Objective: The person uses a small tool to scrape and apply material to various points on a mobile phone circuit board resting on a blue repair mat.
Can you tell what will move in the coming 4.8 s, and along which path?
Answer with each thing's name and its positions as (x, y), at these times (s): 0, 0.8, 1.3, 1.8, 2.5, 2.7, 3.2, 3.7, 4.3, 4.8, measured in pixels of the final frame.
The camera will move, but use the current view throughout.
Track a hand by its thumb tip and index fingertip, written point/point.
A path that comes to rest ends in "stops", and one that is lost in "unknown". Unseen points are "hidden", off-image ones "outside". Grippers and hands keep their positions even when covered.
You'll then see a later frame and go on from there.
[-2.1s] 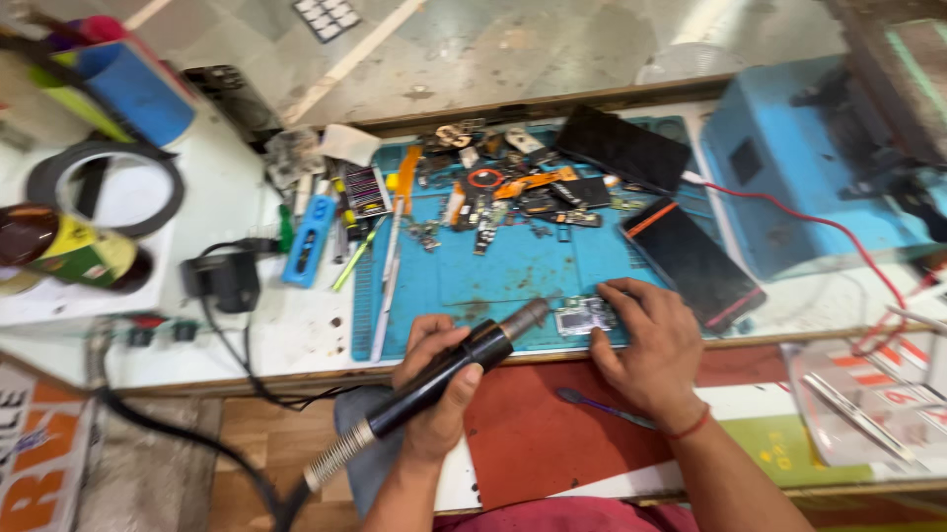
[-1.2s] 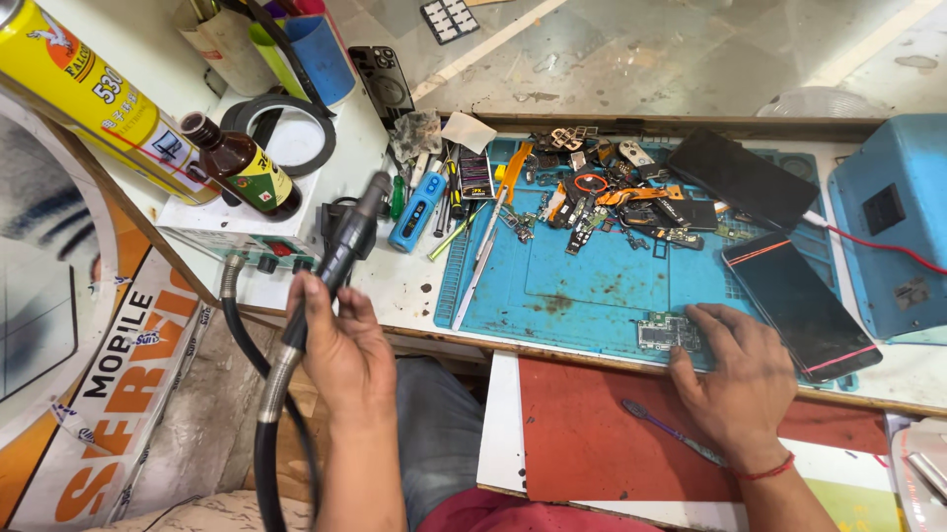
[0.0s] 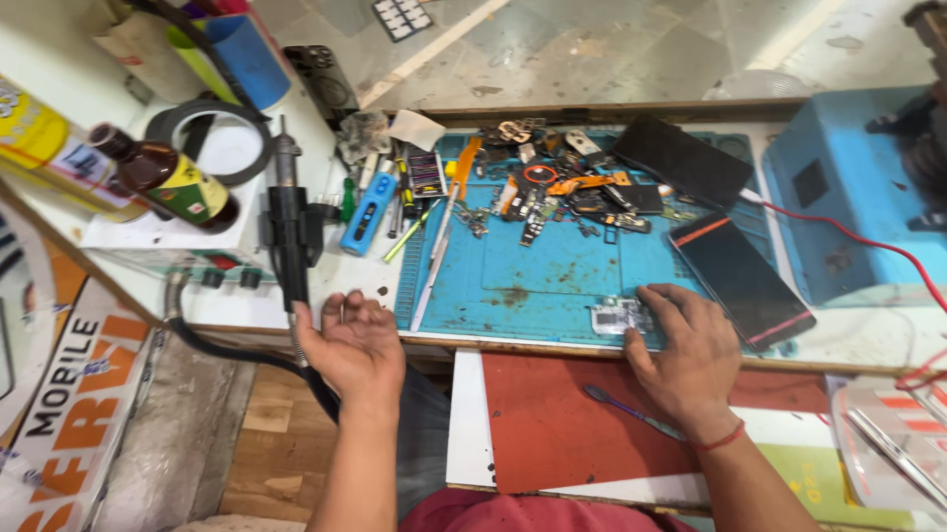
small green phone circuit board: (620, 316) (639, 313) (647, 314) (647, 316) (641, 317) (641, 320) (659, 328) (646, 322) (641, 318) (648, 322)
purple-handled small brush: (633, 412) (673, 366) (644, 351) (653, 348) (676, 329) (673, 333) (705, 369) (727, 367) (709, 359) (718, 361)
left hand: (299, 309)/(337, 308) (632, 337)/(629, 295) (628, 333)/(624, 316) (628, 335)/(626, 320) (627, 339)/(623, 325) (637, 344)/(622, 304) (644, 338)/(669, 308) (648, 347)/(670, 313) (678, 349)/(635, 297) (641, 343)/(655, 307)
right hand: (630, 330)/(641, 291) (685, 393)/(681, 368) (668, 407)/(653, 346) (674, 396)/(658, 336) (692, 373)/(684, 323) (691, 382)/(676, 326) (717, 406)/(711, 365) (735, 404)/(729, 361) (728, 391)/(719, 353) (743, 400)/(730, 357)

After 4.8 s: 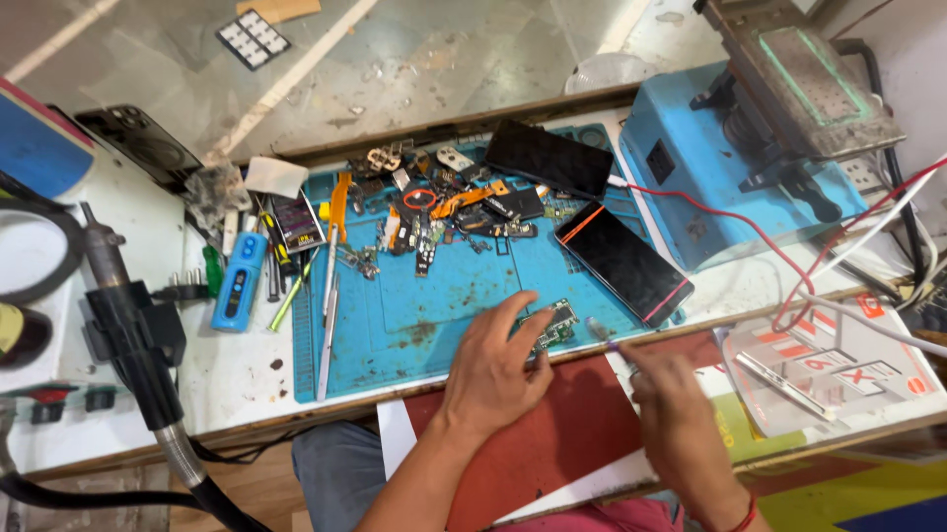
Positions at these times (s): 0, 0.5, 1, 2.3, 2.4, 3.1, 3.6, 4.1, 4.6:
purple-handled small brush: (617, 349) (594, 315) (578, 349) (573, 333) (575, 315) (562, 336) (560, 353) (578, 348) (573, 313)
left hand: (542, 357)/(548, 318) (542, 352)/(526, 336) (538, 350)/(523, 329) (534, 350)/(517, 328) (535, 350)/(517, 326) (533, 348)/(511, 318) (537, 348)/(517, 311) (536, 343)/(522, 323) (537, 350)/(523, 333)
right hand: (645, 384)/(626, 345) (614, 360)/(598, 313) (593, 380)/(564, 331) (588, 371)/(568, 331) (596, 368)/(568, 331) (581, 367)/(550, 325) (590, 396)/(559, 353) (614, 396)/(585, 349) (595, 359)/(578, 313)

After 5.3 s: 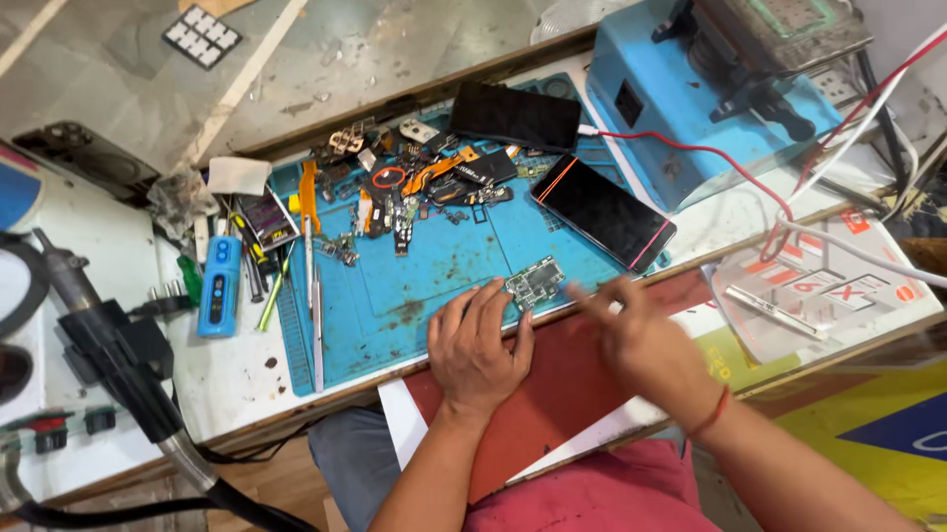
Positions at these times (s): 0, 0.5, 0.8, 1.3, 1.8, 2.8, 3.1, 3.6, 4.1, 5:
purple-handled small brush: (574, 293) (581, 278) (566, 298) (554, 310) (570, 313) (555, 289) (549, 325) (557, 305) (551, 281) (578, 305)
left hand: (526, 312)/(509, 292) (527, 322)/(513, 304) (527, 321)/(515, 305) (530, 321)/(510, 305) (526, 321)/(507, 300) (531, 323)/(507, 297) (528, 319)/(507, 293) (511, 315)/(504, 289) (522, 316)/(504, 290) (546, 319)/(529, 280)
right hand: (600, 326)/(567, 286) (610, 312)/(586, 276) (590, 334)/(561, 296) (578, 344)/(549, 309) (605, 350)/(567, 310) (585, 327)/(558, 291) (582, 357)/(543, 323) (583, 345)/(559, 305) (581, 321)/(554, 282) (610, 345)/(576, 301)

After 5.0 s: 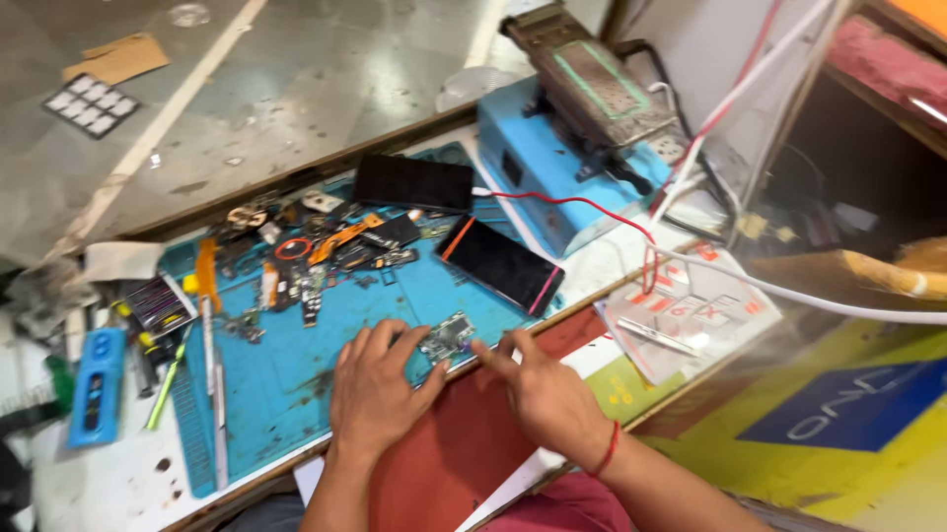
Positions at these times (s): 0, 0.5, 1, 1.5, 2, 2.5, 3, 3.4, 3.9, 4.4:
small green phone circuit board: (447, 338) (444, 329) (417, 331) (408, 333) (410, 335) (411, 334) (412, 337) (406, 342) (395, 343) (395, 343)
purple-handled small brush: (476, 347) (468, 345) (473, 338) (472, 349) (453, 349) (442, 358) (449, 351) (447, 361) (459, 354) (454, 356)
left hand: (448, 365)/(428, 329) (446, 364)/(424, 329) (438, 362)/(413, 330) (433, 362)/(408, 330) (431, 365)/(403, 317) (430, 365)/(400, 316) (431, 370)/(403, 320) (432, 369)/(401, 321) (435, 382)/(420, 366) (493, 531)/(474, 500)
right hand: (510, 382)/(474, 344) (506, 375)/(465, 341) (508, 373)/(468, 333) (497, 380)/(467, 337) (490, 370)/(459, 334) (478, 378)/(442, 349) (485, 375)/(445, 345) (491, 373)/(448, 347) (493, 377)/(457, 347) (493, 384)/(449, 359)

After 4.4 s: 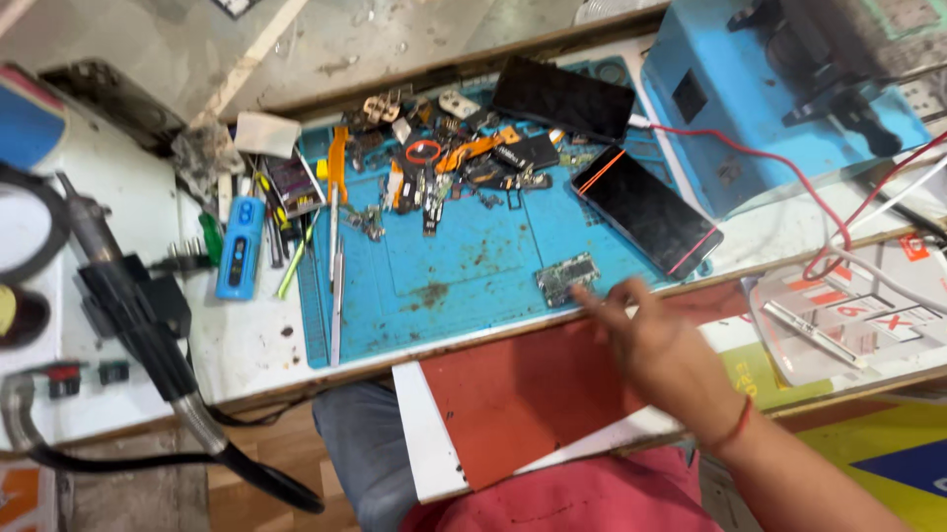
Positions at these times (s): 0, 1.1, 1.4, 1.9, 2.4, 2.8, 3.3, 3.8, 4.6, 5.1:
small green phone circuit board: (567, 278) (567, 278) (555, 247) (566, 267) (563, 272) (565, 271) (562, 268) (562, 268) (562, 268) (562, 277)
purple-handled small brush: (579, 294) (578, 270) (602, 245) (572, 293) (585, 277) (573, 303) (583, 297) (570, 296) (590, 258) (591, 291)
left hand: (612, 487)/(595, 449) (641, 424)/(617, 339) (567, 279)/(530, 245) (560, 300)/(545, 245) (555, 302)/(532, 255) (551, 305)/(541, 292) (546, 300)/(547, 293) (548, 300)/(547, 295) (551, 306)/(550, 301) (567, 309)/(543, 263)
right hand: (614, 334)/(574, 296) (602, 312)/(579, 267) (622, 293)/(596, 244) (605, 332)/(576, 283) (607, 324)/(576, 280) (610, 333)/(578, 288) (610, 338)/(581, 285) (614, 330)/(577, 281) (622, 301)/(591, 255) (619, 328)/(592, 277)

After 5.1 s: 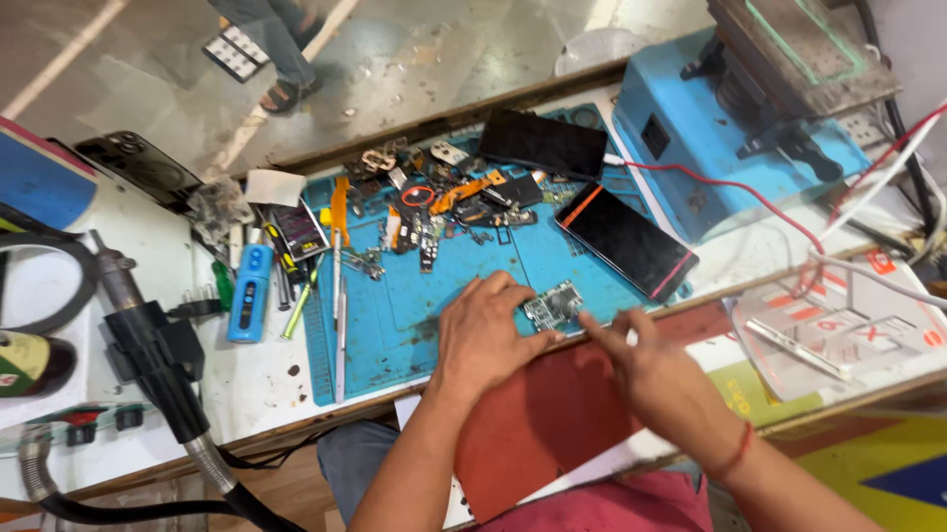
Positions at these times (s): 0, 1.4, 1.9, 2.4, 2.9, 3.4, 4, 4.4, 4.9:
purple-handled small brush: (583, 319) (566, 322) (558, 324) (583, 307) (583, 308) (581, 309) (584, 298) (590, 287) (593, 305)
left hand: (560, 337)/(533, 296) (539, 337)/(536, 331) (544, 341)/(536, 334) (550, 339)/(537, 323) (557, 328)/(536, 289) (555, 331)/(525, 304) (556, 328)/(528, 302) (554, 325)/(525, 297) (551, 319)/(524, 290)
right hand: (613, 353)/(582, 306) (609, 348)/(559, 314) (598, 351)/(550, 315) (607, 350)/(574, 305) (613, 350)/(576, 309) (605, 345)/(575, 308) (611, 336)/(578, 289) stops

